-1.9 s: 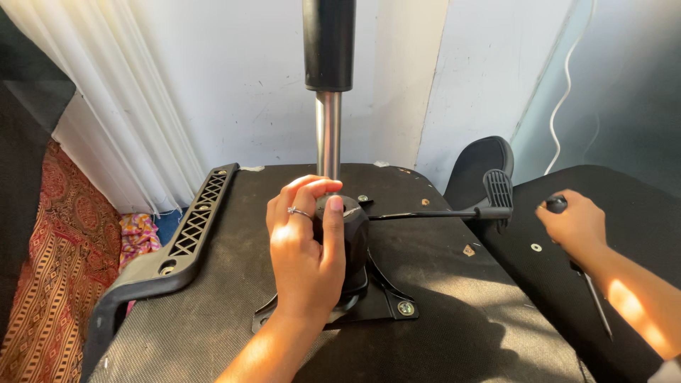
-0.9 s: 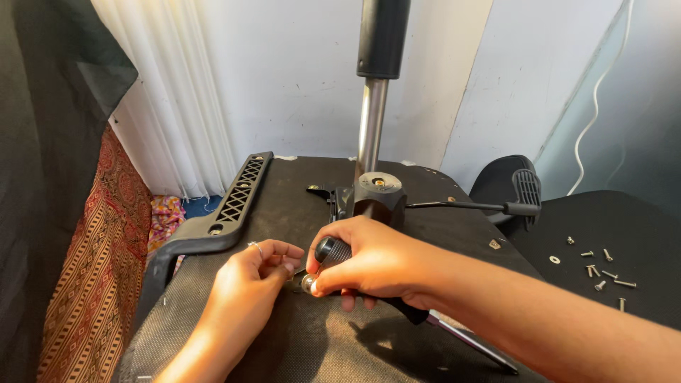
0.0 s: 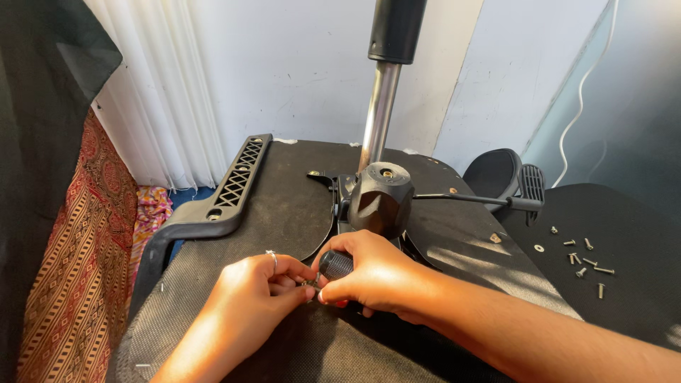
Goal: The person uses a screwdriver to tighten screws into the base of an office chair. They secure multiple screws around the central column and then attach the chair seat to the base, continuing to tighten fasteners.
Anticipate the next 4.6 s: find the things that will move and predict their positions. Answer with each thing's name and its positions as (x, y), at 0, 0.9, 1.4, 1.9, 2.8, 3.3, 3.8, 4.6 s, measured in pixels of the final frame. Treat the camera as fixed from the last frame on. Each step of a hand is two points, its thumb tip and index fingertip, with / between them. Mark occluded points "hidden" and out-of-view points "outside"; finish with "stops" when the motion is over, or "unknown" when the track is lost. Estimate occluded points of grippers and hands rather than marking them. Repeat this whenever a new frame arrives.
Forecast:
black-handled screwdriver: (388, 313) (393, 304) (385, 298) (388, 296) (386, 189) (361, 180) (351, 142) (344, 153)
metal screw with washer: (314, 288) (298, 272) (304, 273) (306, 269) (311, 271) stops
left hand: (310, 291)/(310, 276) (283, 273)/(297, 257) (296, 269)/(298, 256) (298, 265)/(305, 259) (304, 268)/(305, 260) (321, 263)/(306, 253) (316, 264)/(303, 261) (315, 264)/(301, 258)
right hand: (321, 298)/(318, 280) (304, 271)/(305, 249) (307, 265)/(308, 241) (311, 254)/(311, 235) (339, 103)/(353, 88) (337, 113)/(350, 73) (353, 95)/(369, 16) (345, 107)/(348, 30)

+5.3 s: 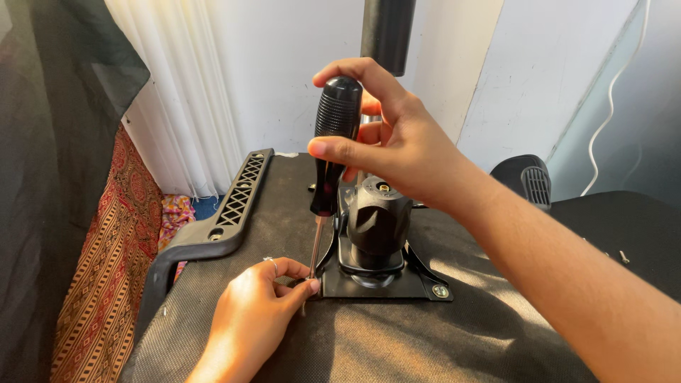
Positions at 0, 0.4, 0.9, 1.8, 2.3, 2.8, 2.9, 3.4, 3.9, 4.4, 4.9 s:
left hand: (318, 283)/(304, 284) (316, 284)/(305, 279) (317, 282)/(306, 281) (317, 282)/(312, 280) stops
right hand: (314, 152)/(317, 84) (323, 122)/(314, 78) (326, 108)/(312, 72) (324, 115)/(326, 84) (327, 119)/(331, 82) (323, 119)/(329, 79) (324, 119)/(330, 81) (320, 127)/(318, 86) (329, 127)/(328, 87) (337, 116)/(323, 80) (345, 108)/(320, 76)

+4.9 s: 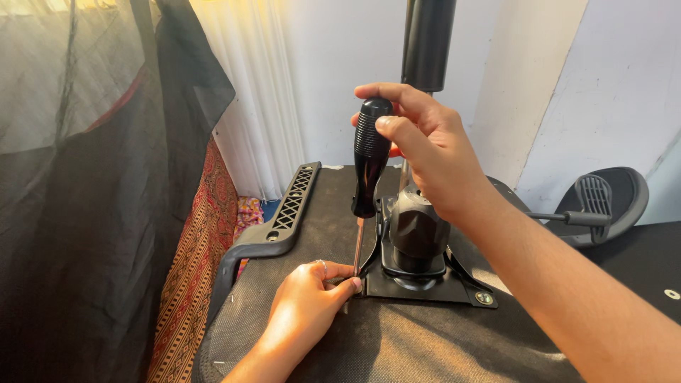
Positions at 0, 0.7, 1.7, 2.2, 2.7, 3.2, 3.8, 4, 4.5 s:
right hand: (380, 122)/(359, 94) (360, 133)/(371, 98) (368, 128)/(354, 94) (374, 131)/(362, 93) (381, 126)/(370, 94) (385, 121)/(366, 91) (359, 122)/(354, 93) (346, 131)/(351, 96) (351, 139)/(356, 98)

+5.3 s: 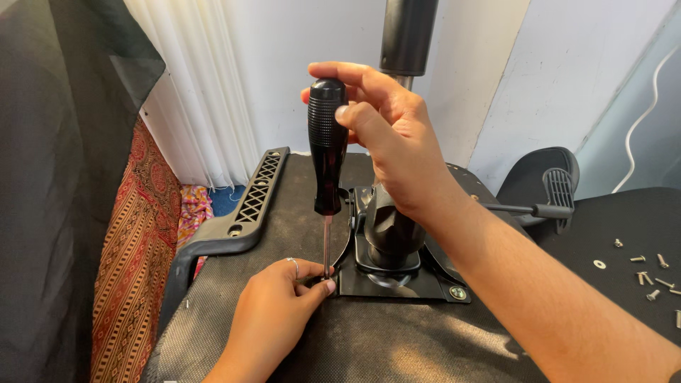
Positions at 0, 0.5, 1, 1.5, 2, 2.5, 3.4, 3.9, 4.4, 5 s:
right hand: (343, 112)/(318, 73) (339, 113)/(319, 76) (335, 113)/(317, 78) (331, 111)/(325, 78) (336, 121)/(320, 75) (326, 121)/(317, 68) (331, 124)/(325, 83) (323, 120)/(329, 63) (320, 114)/(306, 73) (314, 132)/(314, 89)

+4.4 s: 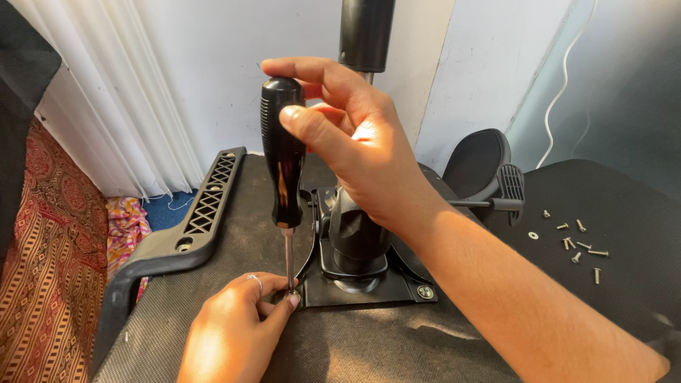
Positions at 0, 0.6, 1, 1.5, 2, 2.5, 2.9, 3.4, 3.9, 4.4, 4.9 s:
black-handled screwdriver: (286, 188) (287, 189) (287, 186) (289, 186) (289, 187) (289, 185) (299, 183) (298, 183) stops
right hand: (283, 112)/(261, 64) (276, 133)/(271, 83) (288, 119)/(273, 70) (300, 118)/(275, 71) (304, 116)/(278, 74) (303, 123)/(281, 71) (283, 128)/(290, 71) (280, 131)/(284, 76) (271, 130)/(280, 73) (263, 134)/(278, 78) (282, 125)/(270, 74)

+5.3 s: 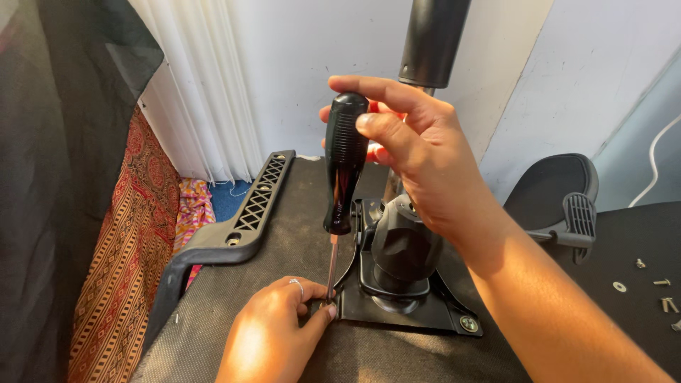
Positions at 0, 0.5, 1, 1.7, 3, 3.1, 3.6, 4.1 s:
right hand: (357, 116)/(331, 82) (356, 122)/(336, 92) (371, 133)/(349, 98) (355, 136)/(353, 91) (367, 131)/(346, 88) (354, 128)/(342, 91) (365, 135)/(343, 88) (363, 124)/(343, 87)

